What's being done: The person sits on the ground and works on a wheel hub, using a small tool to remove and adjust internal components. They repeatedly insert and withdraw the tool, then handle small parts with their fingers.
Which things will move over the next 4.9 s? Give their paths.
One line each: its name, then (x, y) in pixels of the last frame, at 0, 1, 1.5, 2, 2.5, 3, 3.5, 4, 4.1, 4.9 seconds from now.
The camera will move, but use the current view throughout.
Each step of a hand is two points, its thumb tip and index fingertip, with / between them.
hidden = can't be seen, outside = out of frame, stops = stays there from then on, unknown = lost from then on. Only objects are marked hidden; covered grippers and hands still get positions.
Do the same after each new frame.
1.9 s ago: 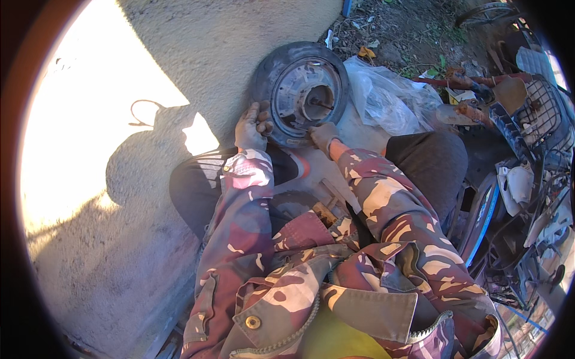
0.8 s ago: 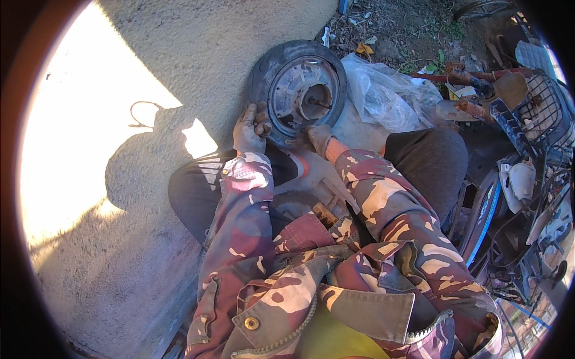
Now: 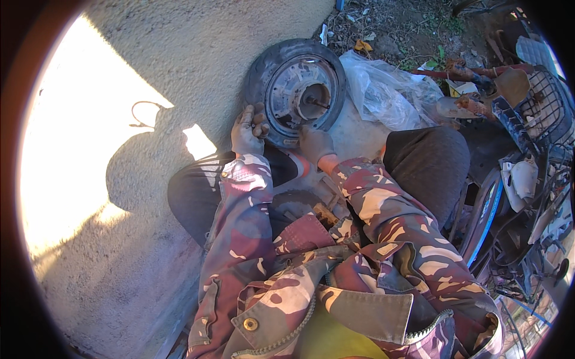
small metal hex key: (301, 128) (301, 140) (301, 133) (299, 142) (302, 140) (298, 135) (303, 143) (305, 135) (302, 140) (300, 136)
right hand: (300, 132)/(304, 133) (297, 141)/(306, 143) (297, 137)/(305, 138) (295, 140)/(299, 146) (302, 133)/(302, 151) (298, 131)/(290, 150) (299, 139)/(293, 158) (303, 138)/(299, 150) (300, 138)/(294, 151) (302, 135)/(308, 146)

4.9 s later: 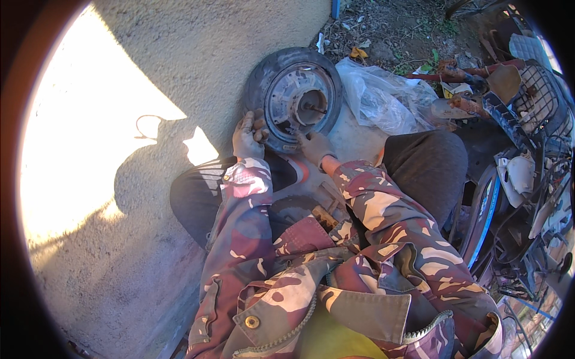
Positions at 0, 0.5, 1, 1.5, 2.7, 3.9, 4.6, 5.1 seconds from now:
right hand: (299, 133)/(304, 143) (299, 144)/(305, 141) (301, 134)/(303, 137) (298, 139)/(298, 146) (297, 144)/(304, 139) (304, 143)/(302, 144) (302, 136)/(303, 138) (302, 136)/(304, 138)

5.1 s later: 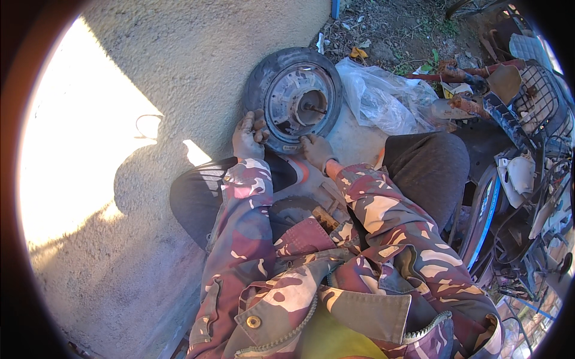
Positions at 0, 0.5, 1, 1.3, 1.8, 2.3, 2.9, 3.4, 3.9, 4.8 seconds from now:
small metal hex key: (301, 138) (301, 134) (288, 127) (284, 123) (284, 137) (304, 210) (319, 244) (344, 176) (355, 144) (352, 112)
left hand: (248, 114)/(257, 113) (247, 113)/(256, 113) (244, 106)/(253, 107) (241, 101)/(250, 101) (233, 116)/(243, 116) (273, 183)/(290, 189) (302, 222)/(315, 225) (292, 191)/(308, 207) (324, 117)/(343, 138) (360, 69)/(364, 90)
right hand: (302, 137)/(304, 139) (306, 135)/(305, 132) (286, 127)/(289, 128) (280, 121)/(283, 122) (280, 137)/(284, 138) (282, 234)/(292, 226) (309, 267)/(308, 253) (362, 195)/(357, 188) (360, 142)/(354, 140) (361, 111)/(355, 110)

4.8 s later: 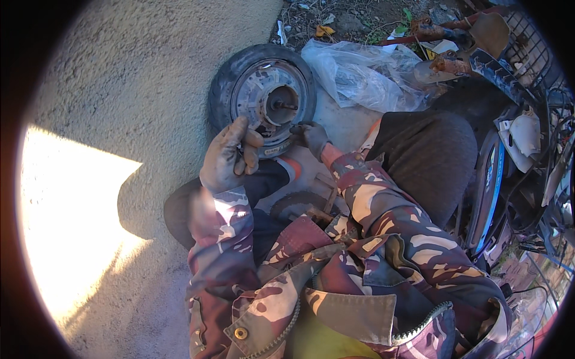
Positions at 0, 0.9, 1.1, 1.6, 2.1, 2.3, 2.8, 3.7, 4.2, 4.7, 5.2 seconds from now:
small metal hex key: (295, 128) (296, 125) (295, 123) (301, 127) (320, 124) (323, 123) (317, 122) (311, 127) (307, 126) (307, 124) (308, 121)
handful of small bolts: (241, 149) (245, 142) (244, 138) (244, 148) (275, 144) (278, 140) (280, 139) (259, 148) (255, 146) (256, 145) (250, 147)
left hand: (236, 120)/(252, 141) (239, 113)/(258, 137) (240, 109)/(258, 133) (241, 117)/(260, 142) (269, 113)/(290, 138) (272, 109)/(294, 134) (276, 106)/(295, 131) (254, 116)/(275, 139) (250, 115)/(269, 138) stops
right hand: (303, 125)/(298, 123) (297, 122)/(296, 130) (295, 122)/(297, 127) (300, 130)/(297, 131) (320, 123)/(317, 137) (323, 117)/(311, 133) (317, 119)/(323, 124) (314, 119)/(303, 138) (303, 120)/(312, 129) (298, 132)/(293, 133) (306, 122)/(299, 136)

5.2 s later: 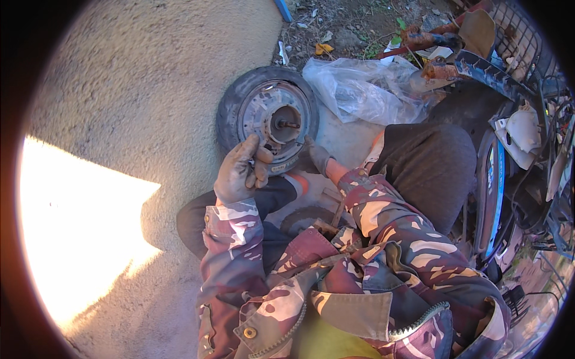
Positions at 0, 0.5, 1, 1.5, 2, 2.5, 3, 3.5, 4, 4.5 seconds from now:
small metal hex key: (305, 140) (301, 141) (298, 132) (299, 137) (303, 135) (294, 135) (289, 137) (298, 134) (280, 144) (281, 147)
handful of small bolts: (251, 163) (248, 161) (231, 152) (204, 155) (193, 166) (190, 158) (187, 163) (188, 157) (174, 180) (205, 185)
left hand: (247, 137)/(263, 157) (244, 134)/(261, 155) (227, 112)/(248, 142) (198, 107)/(227, 145) (184, 112)/(218, 152) (185, 106)/(217, 145) (184, 110)/(214, 150) (183, 106)/(213, 145) (167, 127)/(200, 163) (203, 157)/(219, 178)
right hand: (302, 141)/(297, 154) (299, 139)/(302, 147) (297, 128)/(298, 142) (294, 138)/(298, 142) (296, 133)/(289, 152) (295, 129)/(298, 138) (297, 123)/(278, 144) (296, 144)/(300, 140) (283, 133)/(276, 151) (272, 146)/(262, 164)

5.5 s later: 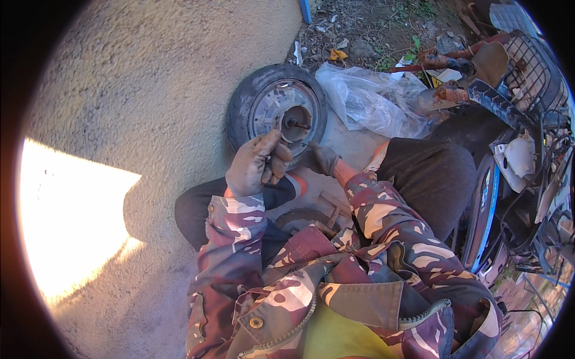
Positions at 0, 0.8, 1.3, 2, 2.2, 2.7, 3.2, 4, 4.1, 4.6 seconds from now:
small metal hex key: (308, 144) (311, 146) (310, 138) (310, 141) (311, 138) (313, 141) (282, 199) (278, 266) (284, 259) hidden
handful of small bolts: (268, 160) (271, 155) (273, 152) (274, 150) (278, 146) (266, 152) (225, 241) (257, 272) (266, 265) (301, 213)
left hand: (273, 131)/(282, 155) (276, 126)/(285, 150) (279, 124)/(288, 148) (279, 122)/(289, 147) (283, 118)/(291, 144) (271, 126)/(280, 150) (208, 216)/(240, 226) (260, 257)/(274, 257) (263, 246)/(276, 246) (288, 196)/(311, 186)
right hand: (308, 140)/(301, 154) (307, 144)/(311, 148) (310, 143)/(313, 141) (311, 138)/(307, 146) (312, 139)/(312, 141) (316, 143)/(316, 143) (290, 206)/(286, 203) (290, 272)/(285, 272) (298, 264)/(292, 262) (370, 178)/(366, 180)

